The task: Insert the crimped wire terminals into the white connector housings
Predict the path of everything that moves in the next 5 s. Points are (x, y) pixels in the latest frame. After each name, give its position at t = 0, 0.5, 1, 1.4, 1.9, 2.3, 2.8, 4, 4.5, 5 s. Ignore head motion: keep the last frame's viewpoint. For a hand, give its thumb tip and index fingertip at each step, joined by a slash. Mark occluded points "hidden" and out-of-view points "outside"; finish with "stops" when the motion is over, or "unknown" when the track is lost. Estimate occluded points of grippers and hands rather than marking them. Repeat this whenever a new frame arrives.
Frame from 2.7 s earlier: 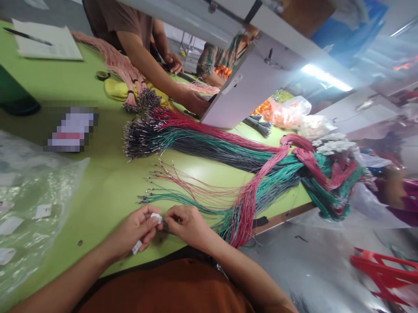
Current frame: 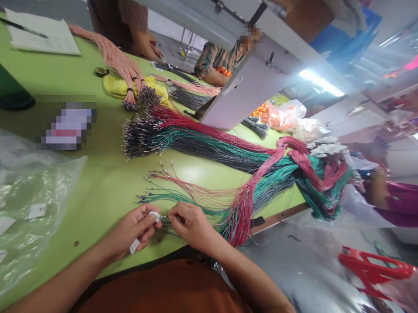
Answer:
white connector housing: (135, 246) (136, 248) (134, 249) (138, 208) (145, 208) (153, 215) (154, 217) (156, 219) stops
red crimped wire: (167, 217) (162, 217) (169, 226) hidden hidden hidden hidden hidden hidden hidden
gray crimped wire: hidden hidden hidden hidden (181, 241) (167, 222) (166, 215) (177, 224) stops
left hand: (158, 214)/(159, 213) (159, 216)/(159, 217) (155, 213)/(158, 214) (140, 209)/(142, 198) (150, 210)/(149, 202) (155, 217)/(156, 212) (154, 215)/(157, 213) (158, 215)/(160, 215) (159, 215)/(158, 202) (159, 213)/(156, 198)
right hand: (173, 215)/(169, 222) (165, 216)/(164, 225) (178, 221)/(179, 229) (186, 231)/(185, 236) (188, 244)/(186, 249) (173, 222)/(167, 222) (175, 214)/(172, 219) (188, 194)/(185, 196) stops

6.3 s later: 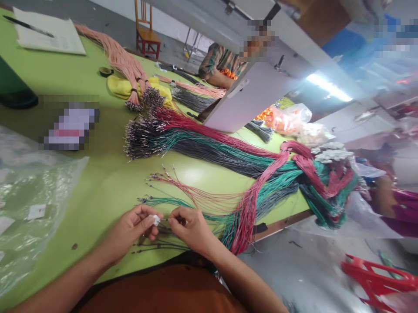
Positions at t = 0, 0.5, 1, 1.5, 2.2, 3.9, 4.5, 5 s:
handful of white connector housings: hidden hidden hidden hidden hidden outside (33, 206) (55, 216)
gray crimped wire: (165, 228) (171, 231) (176, 235) (176, 232) (165, 229) hidden hidden hidden
green crimped wire: (167, 219) (161, 219) (179, 229) (177, 229) (165, 227) hidden hidden hidden
red crimped wire: hidden hidden (187, 187) (178, 205) (166, 218) hidden hidden hidden
left hand: (156, 216)/(158, 216) (158, 217)/(156, 217) (158, 215)/(157, 217) (158, 216)/(158, 216) (157, 216)/(158, 215) (139, 212)/(141, 219) (57, 200)/(36, 181) unknown
right hand: (173, 218)/(170, 226) (165, 219)/(162, 224) (192, 189)/(189, 192) (186, 207)/(182, 209) (172, 217)/(171, 224) (247, 257)/(241, 265) (228, 248)/(219, 248) (193, 243)/(190, 245)

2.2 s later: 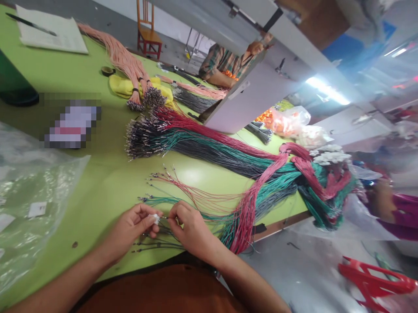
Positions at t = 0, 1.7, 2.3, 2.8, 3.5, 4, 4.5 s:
handful of white connector housings: hidden outside (34, 204) (56, 213) (92, 229) (125, 220) (147, 236)
white connector housing: hidden hidden hidden hidden (94, 203) (132, 195) (159, 213)
gray crimped wire: hidden hidden hidden hidden hidden (176, 234) (168, 230)
left hand: (157, 215)/(158, 214) (139, 211)/(142, 218) (57, 198)/(37, 179) unknown
right hand: (173, 217)/(171, 223) (246, 256)/(240, 265) (228, 248)/(219, 248) (193, 243)/(190, 245) (183, 228)/(181, 233) (194, 238)/(192, 240) (173, 229)/(170, 234)

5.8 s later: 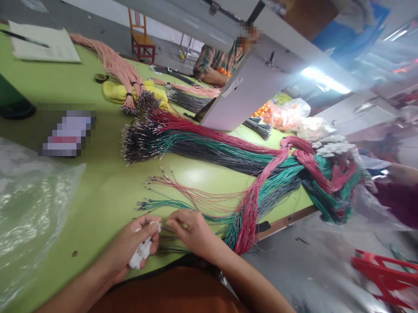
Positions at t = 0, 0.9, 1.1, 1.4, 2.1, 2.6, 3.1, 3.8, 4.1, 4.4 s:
gray crimped wire: (166, 227) (173, 231) (170, 231) (170, 231) (177, 233) (179, 235) (175, 233) (169, 232) stops
green crimped wire: hidden (171, 216) (170, 219) (169, 225) (172, 225) (179, 230) (175, 227) (169, 230) stops
red crimped wire: hidden hidden hidden hidden hidden (194, 190) (178, 203) (170, 223) (169, 225) (168, 227)
right hand: (171, 218)/(168, 224) (175, 214)/(173, 219) (178, 217)/(176, 221) (179, 222)/(175, 227) (177, 207)/(175, 213) (198, 191)/(195, 194) (181, 203)/(180, 210) (179, 222)/(177, 227) (178, 221)/(175, 229) (177, 223)/(175, 230)

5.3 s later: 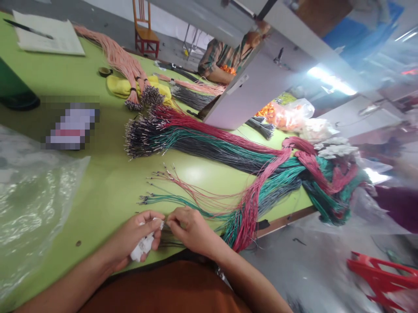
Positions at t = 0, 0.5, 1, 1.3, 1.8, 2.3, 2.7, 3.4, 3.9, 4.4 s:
handful of white connector housings: (142, 248) (134, 235) (134, 232) (140, 237) (138, 236) (137, 235) (140, 238) (141, 241) stops
white connector housing: hidden (148, 213) (145, 206) (154, 214) (152, 215) (153, 215) (154, 218) (155, 220) stops
gray crimped wire: hidden hidden (177, 275) (170, 217) (167, 213) (163, 215) (160, 218) (175, 223) (173, 221) (175, 224)
left hand: (165, 217)/(163, 218) (153, 213)/(153, 205) (151, 210)/(148, 203) (157, 214)/(155, 213) (158, 210)/(155, 210) (157, 211)/(154, 212) (158, 212)/(155, 213) (163, 214)/(162, 214) stops
right hand: (171, 219)/(167, 225) (193, 233)/(190, 238) (198, 268)/(198, 271) (175, 222)/(172, 225) (174, 214)/(168, 215) (169, 215)/(165, 221) (163, 216)/(160, 220) (187, 199)/(184, 202) (190, 200)/(188, 203) (189, 202)/(188, 206)

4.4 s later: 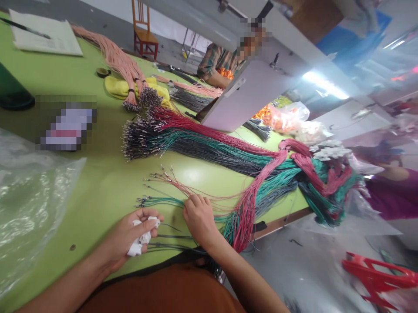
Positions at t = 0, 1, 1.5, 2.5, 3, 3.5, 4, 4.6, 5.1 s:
handful of white connector housings: (139, 243) (138, 241) (138, 241) (139, 240) (138, 241) (138, 242) (139, 243) (134, 238) (123, 234)
white connector housing: (155, 222) (153, 219) (153, 218) (153, 219) (153, 218) (153, 220) (153, 221) (192, 229) hidden
gray crimped wire: (173, 227) (168, 231) (165, 229) (174, 233) (170, 231) (166, 230) hidden hidden hidden
green crimped wire: (181, 203) (168, 217) (165, 219) (176, 219) (166, 219) (164, 222) hidden hidden hidden
red crimped wire: hidden hidden hidden (191, 185) (168, 215) (166, 219) (161, 220) hidden hidden
left hand: (161, 217)/(160, 217) (157, 215)/(155, 204) (159, 215)/(154, 203) (158, 214)/(154, 209) (159, 215)/(154, 209) (158, 216)/(154, 209) (161, 217)/(154, 210) (150, 210)/(152, 205) (142, 213)/(143, 202)
right hand: (187, 204)/(186, 208) (174, 216)/(171, 220) (171, 218)/(168, 226) (198, 187)/(193, 190) (173, 212)/(170, 216) (172, 216)/(168, 223) (166, 217)/(162, 225) (203, 225)/(198, 236) (181, 235)/(180, 241)

